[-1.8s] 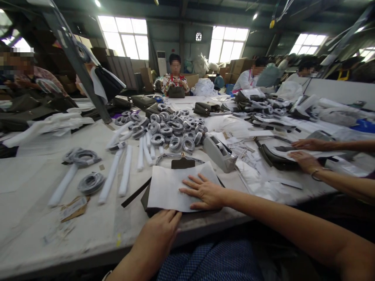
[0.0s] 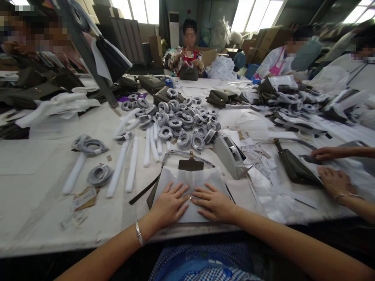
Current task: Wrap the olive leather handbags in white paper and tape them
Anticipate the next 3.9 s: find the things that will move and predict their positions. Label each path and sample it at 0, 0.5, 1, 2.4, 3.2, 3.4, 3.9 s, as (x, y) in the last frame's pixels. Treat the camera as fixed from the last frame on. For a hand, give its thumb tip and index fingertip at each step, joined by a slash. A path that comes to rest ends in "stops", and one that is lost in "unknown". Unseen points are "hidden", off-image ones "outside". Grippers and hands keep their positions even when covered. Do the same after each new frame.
left hand: (187, 206)/(192, 196) (183, 207)/(189, 189) (181, 199)/(186, 187) (185, 181)/(180, 177) (188, 211)/(193, 190) stops
right hand: (200, 212)/(191, 201) (202, 211)/(193, 192) (202, 206)/(197, 190) (199, 187)/(204, 183) (198, 183)/(204, 181) (196, 169)/(197, 167) (194, 174)/(191, 161)

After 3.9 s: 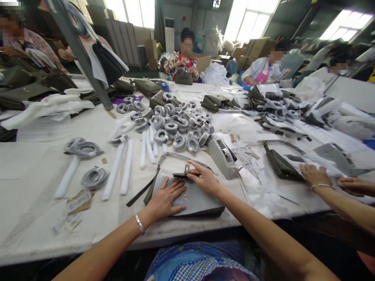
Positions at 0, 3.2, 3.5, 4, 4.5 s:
flat white foam pad: hidden (194, 183) (190, 187) (189, 198) (189, 196)
right hand: (189, 175)/(187, 163) (204, 181)/(194, 172) (200, 197)/(190, 184) (192, 209)/(183, 198) (191, 211)/(182, 198)

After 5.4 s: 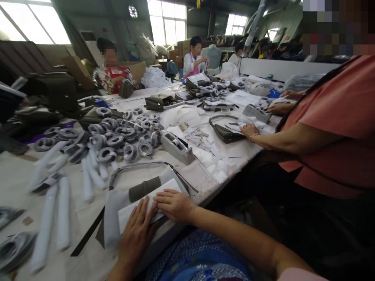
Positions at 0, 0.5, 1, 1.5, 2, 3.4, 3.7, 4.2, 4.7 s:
olive leather handbag: (144, 205) (144, 205) (144, 205) (145, 200) (146, 201) (145, 206) (146, 208) (161, 194) (153, 197)
white wrapping paper sheet: (141, 212) (141, 212) (141, 212) (143, 205) (142, 207) (142, 211) (141, 215) (144, 210) (148, 205)
white foam tube: (94, 173) (94, 173) (90, 168) (159, 230) (166, 217) hidden hidden hidden hidden
left hand: (158, 221)/(156, 203) (156, 218)/(157, 202) (155, 217)/(156, 203) (144, 216)/(156, 199) (142, 220)/(155, 198) (156, 213)/(166, 197) (157, 215)/(165, 198) unknown
right hand: (160, 212)/(155, 208) (116, 178)/(117, 177) (94, 182)/(101, 180) (192, 191)/(186, 188) (195, 202)/(184, 202) (183, 202)/(175, 196) (182, 205)/(186, 185) (165, 205)/(176, 187) (190, 196)/(188, 194)

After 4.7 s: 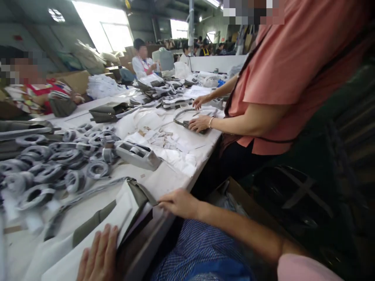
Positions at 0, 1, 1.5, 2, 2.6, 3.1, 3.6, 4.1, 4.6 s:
olive leather handbag: (103, 230) (85, 251) (81, 251) (81, 250) (86, 248) stops
white wrapping paper sheet: (91, 246) (73, 269) (59, 274) (63, 270) (74, 263) stops
flat white foam pad: (97, 242) (85, 253) (69, 260) (72, 257) (100, 248) (101, 243) (95, 238) stops
small taped white paper tab: (157, 211) (145, 251) outside stops
small taped white paper tab: hidden hidden hidden hidden hidden (94, 193) (99, 207) (106, 217) (98, 219)
left hand: (118, 250)/(117, 230) (106, 257)/(110, 234) (101, 257)/(91, 241) (100, 258)/(100, 237) (117, 254)/(127, 227) (118, 249)/(126, 224) (110, 244)/(117, 221) (111, 244)/(116, 221) (115, 241)/(121, 219)
right hand: (158, 205)/(156, 203) (172, 222)/(172, 226) (139, 228)/(137, 214) (127, 181)/(129, 178) (106, 200)/(116, 193) (103, 199)/(111, 194) (116, 199)/(114, 202) (141, 214)/(120, 228) (126, 227)/(113, 221)

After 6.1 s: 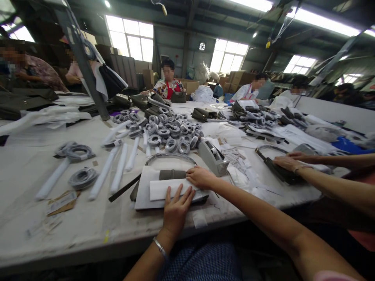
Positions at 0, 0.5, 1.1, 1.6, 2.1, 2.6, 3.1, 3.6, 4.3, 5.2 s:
small taped white paper tab: (200, 219) (200, 219) (204, 231) (209, 234) (198, 198) stops
small taped white paper tab: (191, 177) (196, 184) stops
strip of clear tape: hidden hidden hidden hidden hidden hidden hidden (216, 150) (229, 173) (196, 194)
left hand: (189, 200)/(195, 191) (189, 201)/(195, 190) (190, 200)/(195, 190) (189, 207)/(198, 197) stops
right hand: (187, 179)/(187, 179) (205, 226)/(199, 214) (204, 225)/(195, 227) (210, 230)/(199, 232) (193, 190)/(191, 191) (192, 190)/(193, 190) (219, 149)/(219, 150) (218, 144)/(217, 146) (231, 172)/(231, 176) (199, 198)/(200, 195)

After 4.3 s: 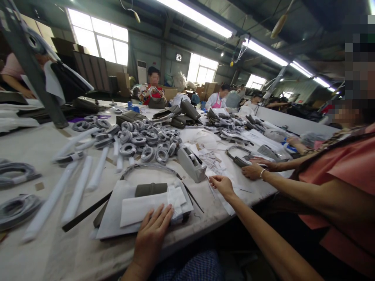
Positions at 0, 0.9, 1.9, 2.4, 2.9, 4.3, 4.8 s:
strip of clear tape: (207, 178) (174, 207) hidden hidden hidden hidden hidden
right hand: (209, 177)/(209, 181) (177, 210)/(179, 207) unknown

